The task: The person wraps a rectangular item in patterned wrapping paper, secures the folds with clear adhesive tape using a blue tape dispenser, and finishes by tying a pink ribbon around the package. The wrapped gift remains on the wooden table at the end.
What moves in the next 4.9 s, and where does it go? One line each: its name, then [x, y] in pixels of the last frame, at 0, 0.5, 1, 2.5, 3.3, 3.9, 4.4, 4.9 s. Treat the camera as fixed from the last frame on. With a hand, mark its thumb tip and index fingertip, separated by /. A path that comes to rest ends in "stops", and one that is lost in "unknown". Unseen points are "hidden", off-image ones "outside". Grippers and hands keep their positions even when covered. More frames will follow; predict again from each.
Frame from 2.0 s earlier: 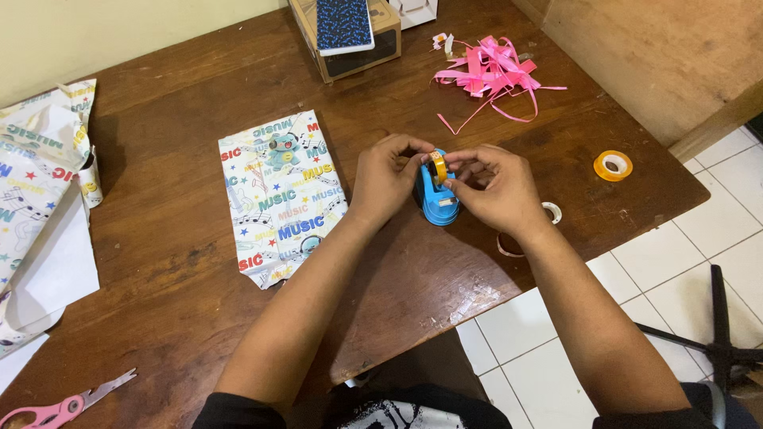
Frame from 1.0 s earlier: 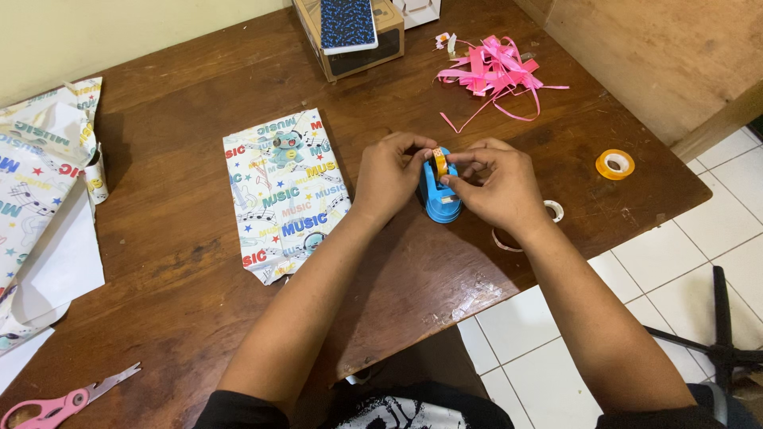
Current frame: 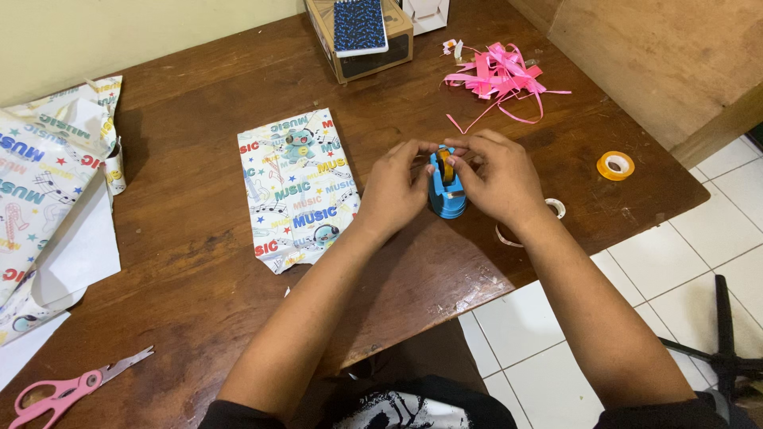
tape strip with printed end tab: hidden hidden hidden [460, 216] [460, 232] [457, 225] [454, 226] [464, 230]
left hand: [430, 167]/[433, 148] [434, 175]/[435, 151] [434, 183]/[442, 152] [423, 185]/[446, 157] [436, 189]/[423, 181] [453, 207]/[444, 222] [452, 212]/[444, 228] [449, 231]/[454, 220]
right hand: [452, 160]/[447, 139] [452, 169]/[450, 158] [459, 185]/[459, 178] [471, 233]/[472, 232] [474, 250]/[473, 245] [473, 250]/[461, 229] [468, 257]/[462, 245] [483, 234]/[480, 228]

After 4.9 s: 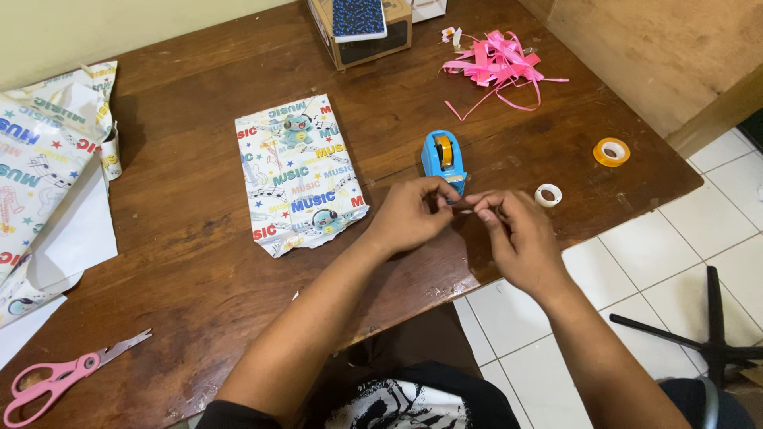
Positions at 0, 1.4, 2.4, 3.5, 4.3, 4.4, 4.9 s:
tape strip with printed end tab: [463, 210] [494, 210] hidden hidden hidden hidden hidden
left hand: [448, 211]/[453, 201] [443, 193]/[449, 182] [435, 171]/[429, 168] [443, 196]/[431, 170] [441, 194]/[429, 164] stops
right hand: [482, 213]/[479, 207] [512, 212]/[516, 207] [453, 185]/[455, 178] [458, 188]/[462, 176] [454, 181]/[454, 172] [457, 182]/[454, 171] [456, 198]/[457, 186]

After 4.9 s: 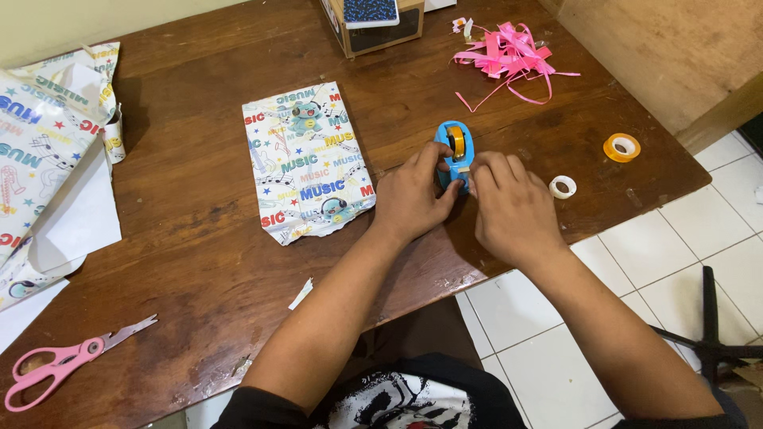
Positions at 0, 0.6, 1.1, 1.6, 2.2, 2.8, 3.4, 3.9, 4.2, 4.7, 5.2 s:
short piece of clear tape: hidden hidden hidden hidden hidden [467, 165] [349, 202] [300, 202] [303, 202] [294, 191] [291, 167]
left hand: [458, 185]/[447, 152] [457, 183]/[447, 152] [454, 192]/[457, 154] [461, 199]/[465, 193] [459, 197]/[464, 195] [467, 196]/[470, 187] [336, 197]/[337, 191] [256, 180]/[270, 163] [238, 156]/[231, 143] [290, 182]/[295, 180] [277, 167]/[275, 165]
right hand: [475, 189]/[476, 177] [488, 215]/[478, 197] [478, 211]/[474, 199] [494, 217]/[491, 209] [470, 171]/[473, 166] [474, 163]/[471, 158] [355, 203]/[346, 202] [307, 202]/[308, 206] [308, 202]/[308, 204] [300, 198]/[298, 195] [310, 173]/[311, 161]

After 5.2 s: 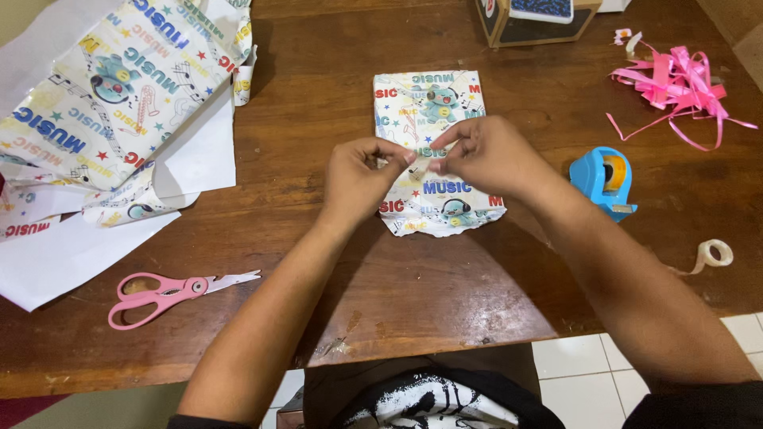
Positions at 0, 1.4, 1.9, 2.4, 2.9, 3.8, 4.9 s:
short piece of clear tape: [422, 158] [413, 124] [411, 126] [414, 121] [415, 126] stops
left hand: [412, 157]/[409, 154] [405, 123]/[369, 116] [403, 123]/[377, 119] [403, 119]/[376, 118] [398, 124]/[374, 119] [404, 130]/[375, 126] [408, 131]/[378, 128]
right hand: [439, 169]/[441, 155] [424, 120]/[433, 98] [426, 130]/[446, 113] [435, 122]/[454, 115] [430, 131]/[453, 120] [427, 136]/[462, 128] [423, 137]/[463, 128]

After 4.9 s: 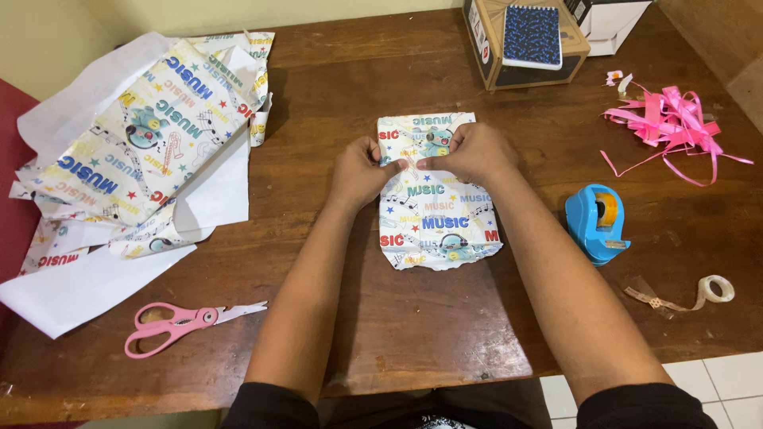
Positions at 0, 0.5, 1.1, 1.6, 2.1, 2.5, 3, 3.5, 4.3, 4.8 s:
left hand: [405, 164]/[377, 162] [408, 164]/[375, 165] [403, 160]/[377, 158] [402, 163]/[378, 157] [400, 166]/[378, 158] [403, 166]/[378, 157] [391, 214]/[391, 198] [396, 266]/[398, 256] [420, 275]/[415, 255] [547, 266]/[550, 248]
right hand: [420, 170]/[456, 161] [425, 165]/[454, 159] [422, 167]/[453, 159] [430, 171]/[459, 163] [427, 174]/[457, 163] [430, 160]/[451, 154] [450, 255]/[447, 222] [483, 258]/[482, 252] [506, 252]/[508, 242] [615, 253]/[620, 246]

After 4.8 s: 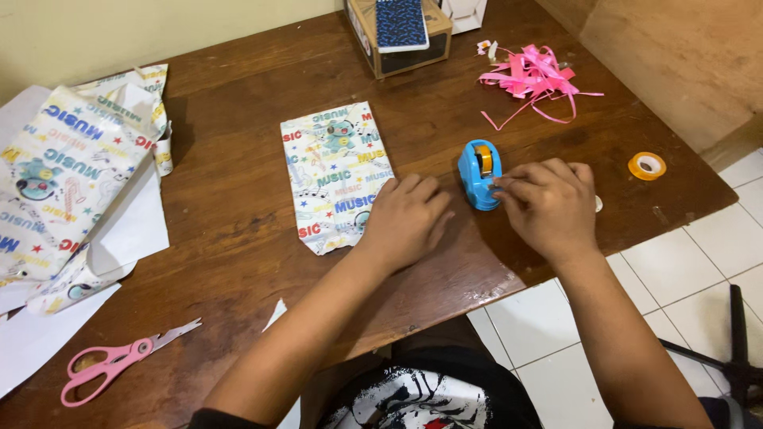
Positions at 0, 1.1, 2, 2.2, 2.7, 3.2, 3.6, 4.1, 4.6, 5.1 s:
left hand: [447, 217]/[445, 201] [485, 202]/[474, 193] [487, 202]/[477, 192] [488, 202]/[476, 192] [488, 200]/[477, 190] [487, 200]/[476, 191] [486, 205]/[488, 178] [488, 221]/[494, 216] [487, 218]/[492, 215] [478, 206]/[491, 180]
right hand: [499, 193]/[499, 186] [504, 195]/[500, 185] [511, 208]/[512, 200] [512, 213]/[514, 205] [515, 222]/[510, 215] [521, 223]/[513, 216] [515, 230]/[511, 219] [531, 225]/[540, 210] [518, 218]/[512, 210] [507, 215]/[499, 209]

